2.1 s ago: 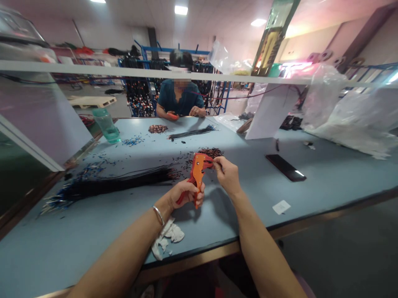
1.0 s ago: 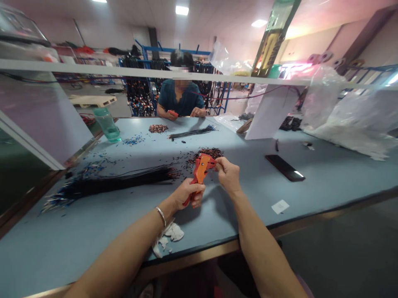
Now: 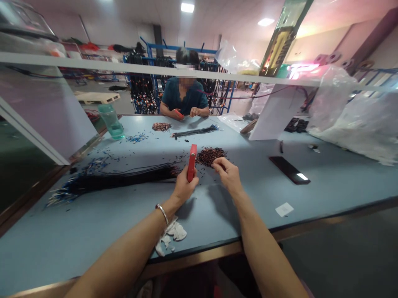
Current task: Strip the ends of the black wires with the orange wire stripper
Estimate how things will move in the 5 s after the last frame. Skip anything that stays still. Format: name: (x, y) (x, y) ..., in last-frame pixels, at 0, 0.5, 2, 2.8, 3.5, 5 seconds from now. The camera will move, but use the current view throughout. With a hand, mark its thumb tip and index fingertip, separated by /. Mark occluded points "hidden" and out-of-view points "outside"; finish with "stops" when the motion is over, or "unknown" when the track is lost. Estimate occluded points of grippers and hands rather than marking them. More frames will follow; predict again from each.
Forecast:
orange wire stripper: (192, 163) (208, 173) (208, 175) (208, 173) (209, 173) (212, 176)
right hand: (215, 164)/(213, 166) (211, 172)/(208, 171) (210, 175)/(210, 176) (209, 175)/(208, 174) (213, 177)/(208, 175) (209, 177)/(208, 173)

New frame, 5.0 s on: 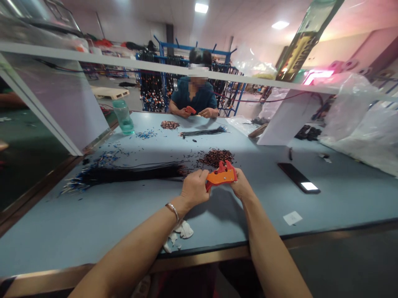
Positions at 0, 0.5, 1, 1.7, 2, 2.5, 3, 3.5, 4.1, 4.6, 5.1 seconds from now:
orange wire stripper: (220, 177) (220, 178) (219, 178) (215, 174) (205, 169) (208, 169) (210, 166) (212, 168) stops
short thin wire piece: hidden hidden hidden hidden hidden hidden (210, 172) (225, 163) (222, 164) stops
left hand: (208, 186)/(208, 177) (208, 185)/(208, 175) (208, 187)/(209, 182) (211, 192)/(214, 184) (208, 188)/(216, 180) (209, 188)/(217, 183) (212, 184)/(218, 180) (213, 189)/(221, 182) (212, 190)/(222, 183) stops
right hand: (217, 178)/(216, 174) (217, 178)/(217, 174) (217, 177)/(217, 171) (219, 173)/(216, 174) (219, 170)/(217, 170) (213, 179)/(213, 181) (214, 174)/(212, 174) (228, 165)/(225, 166) (224, 167)/(220, 167) (222, 167)/(219, 167) (219, 168)/(217, 166)

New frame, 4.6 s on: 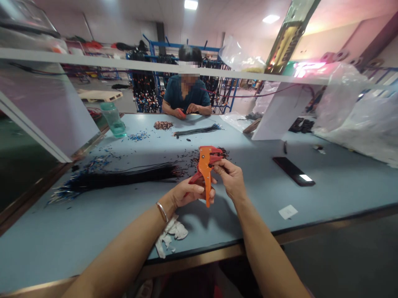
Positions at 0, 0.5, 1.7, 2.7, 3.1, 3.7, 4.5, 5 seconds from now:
orange wire stripper: (205, 169) (206, 169) (205, 167) (194, 162) (198, 163) (214, 172) (198, 160) (211, 171)
short thin wire piece: (213, 164) (213, 164) hidden hidden hidden hidden (225, 158) (229, 156)
left hand: (203, 190)/(215, 183) (205, 191)/(213, 186) (211, 183)/(203, 188) (203, 176)/(206, 170) (207, 180)/(208, 169) (200, 184)/(201, 168) (195, 174)/(192, 163) (209, 186)/(209, 173)
right hand: (214, 166)/(211, 166) (211, 168)/(209, 166) (211, 167)/(208, 167) (212, 169)/(212, 165) (216, 165)/(216, 164) (229, 158)/(230, 158) (226, 159)/(225, 160) (233, 158)/(232, 156)

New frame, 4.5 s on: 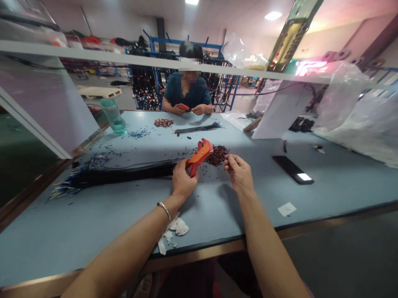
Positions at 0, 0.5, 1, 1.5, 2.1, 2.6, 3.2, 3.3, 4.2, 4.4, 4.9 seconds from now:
orange wire stripper: (199, 157) (212, 168) (210, 168) (210, 166) (211, 167) stops
left hand: (195, 172)/(192, 161) (210, 183)/(210, 171) (211, 185)/(215, 176) (211, 185)/(215, 176) (212, 186)/(216, 177) (213, 186)/(217, 178) (214, 185)/(213, 183) (214, 185)/(212, 183) (215, 185)/(211, 184) (216, 185)/(211, 184) (218, 185)/(209, 187)
right hand: (227, 156)/(226, 157) (234, 155)/(233, 154) (231, 156)/(229, 156) (231, 157)/(229, 156) (232, 156)/(231, 156) (231, 157)/(229, 157) stops

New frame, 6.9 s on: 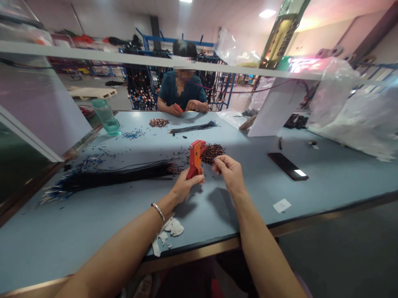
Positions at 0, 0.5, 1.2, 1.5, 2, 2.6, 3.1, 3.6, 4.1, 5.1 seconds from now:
orange wire stripper: (196, 160) (196, 160) (203, 165) (207, 167) (210, 170) (210, 170) (209, 170) (207, 169) (194, 159) (207, 150)
left hand: (206, 176)/(203, 173) (204, 176)/(204, 174) (208, 181)/(206, 176) (203, 180)/(203, 169) (198, 181)/(199, 166) (198, 180)/(199, 166) (199, 180)/(199, 170) (199, 180)/(197, 180) (194, 171)/(193, 170) (201, 173)/(198, 171)
right hand: (216, 159)/(214, 163) (209, 166)/(206, 169) (211, 163)/(210, 166) (212, 165)/(210, 166) (212, 170)/(211, 170) (209, 170)/(208, 169) (209, 170)/(209, 174) (208, 167)/(208, 172) (209, 166)/(209, 168) (158, 137)/(156, 128)

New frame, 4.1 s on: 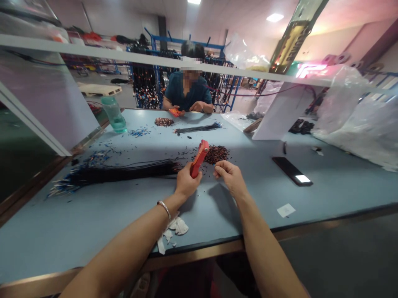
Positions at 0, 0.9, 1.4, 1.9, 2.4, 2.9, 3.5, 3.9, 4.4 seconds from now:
orange wire stripper: (199, 159) (212, 150) (206, 160) (195, 157) (161, 151) (154, 143) (156, 159) stops
crumpled white tissue: (174, 229) (174, 229) (174, 229) (174, 229) (174, 229) (160, 216) (188, 213) (202, 173) (204, 164)
left hand: (199, 171)/(197, 170) (206, 174)/(202, 171) (205, 176)/(202, 169) (202, 170)/(202, 166) (171, 159)/(175, 157) (167, 154)/(169, 151) (169, 169)/(170, 165) (171, 168)/(172, 166) (169, 167)/(168, 165)
right hand: (215, 167)/(214, 168) (167, 136)/(166, 127) (212, 189)/(210, 186) (223, 220)/(217, 214) (201, 223)/(195, 215) (168, 218)/(166, 213) (197, 214)/(191, 214) (206, 177)/(203, 176) (209, 167)/(205, 164)

